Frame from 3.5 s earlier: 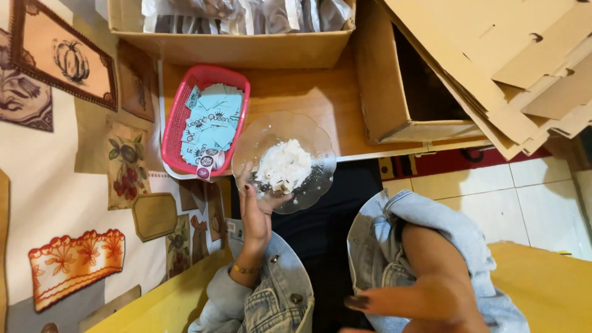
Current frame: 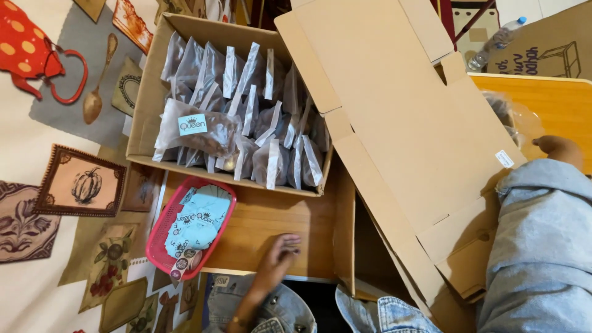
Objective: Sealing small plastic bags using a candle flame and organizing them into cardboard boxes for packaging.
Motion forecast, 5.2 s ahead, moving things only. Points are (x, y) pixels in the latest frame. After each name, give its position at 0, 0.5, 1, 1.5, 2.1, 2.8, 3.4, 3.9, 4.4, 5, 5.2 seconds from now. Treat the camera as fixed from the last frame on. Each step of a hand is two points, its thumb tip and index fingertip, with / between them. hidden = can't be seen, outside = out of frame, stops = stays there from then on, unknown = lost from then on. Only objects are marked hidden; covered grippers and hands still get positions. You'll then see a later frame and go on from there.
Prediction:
glass dish with white scraps: (512, 120) (442, 202) stops
stack of flat cardboard box blanks: (402, 143) (402, 143) (424, 163) (446, 167) (457, 169) (455, 167) (426, 192) (364, 224) (203, 198) (215, 201) (213, 207)
open cardboard box of loosely piled snack bags: (388, 236) (388, 236) (388, 236) (388, 236) (388, 236) (388, 236) (388, 236) (388, 236) (458, 235) (474, 284) (471, 268)
left hand: (297, 253)/(298, 237) (356, 265)/(350, 217) (365, 203)/(352, 173) (359, 199)/(351, 177) (370, 201)/(363, 185) (368, 198)/(360, 186) (357, 184)/(325, 141) (301, 199)/(305, 170) (124, 235)/(105, 190) (154, 243)/(141, 204) (157, 249)/(146, 212)
right hand: (570, 136)/(567, 145) (503, 109)/(520, 113) (510, 142)/(533, 152) (536, 155)/(566, 172) (545, 169)/(562, 177) (540, 172)/(565, 187) (513, 201)/(540, 193) (443, 268)/(449, 237) (434, 330)/outside outside outside

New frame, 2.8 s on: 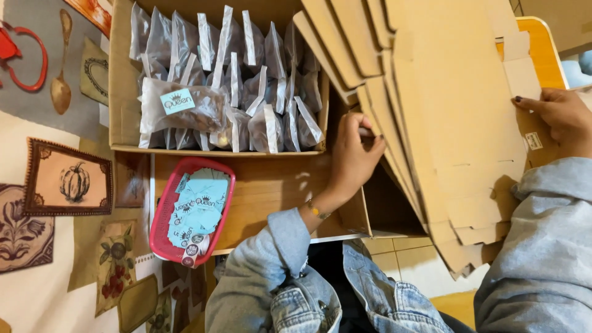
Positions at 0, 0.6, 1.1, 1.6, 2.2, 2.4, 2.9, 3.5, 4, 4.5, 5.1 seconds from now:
stack of flat cardboard box blanks: (449, 97) (430, 120) (380, 160) (225, 159) (237, 161) (236, 168) (200, 161) (171, 152) (179, 150) stops
open cardboard box of loosely piled snack bags: (396, 190) (396, 190) (396, 190) (453, 166) (473, 205) (468, 193) (482, 185) (490, 185) (502, 183) (507, 180) (509, 179)
left hand: (376, 140)/(367, 129) (366, 125)/(327, 91) (314, 151)/(311, 125) (156, 204)/(126, 162) (188, 208)/(164, 173) (191, 214)/(170, 182) (150, 233)/(108, 200) (112, 265)/(41, 233) (116, 261)/(47, 230) (117, 259)/(53, 225) (122, 259)/(65, 219)
right hand: (512, 98)/(534, 106) (499, 121)/(519, 110) (451, 190)/(450, 164) (448, 248)/(440, 256) (490, 319)/(471, 320) (497, 302)/(480, 304) (508, 289)/(489, 286) (515, 287)/(495, 285) (524, 285)/(505, 282) (530, 278)/(514, 278) (532, 271)/(516, 276)

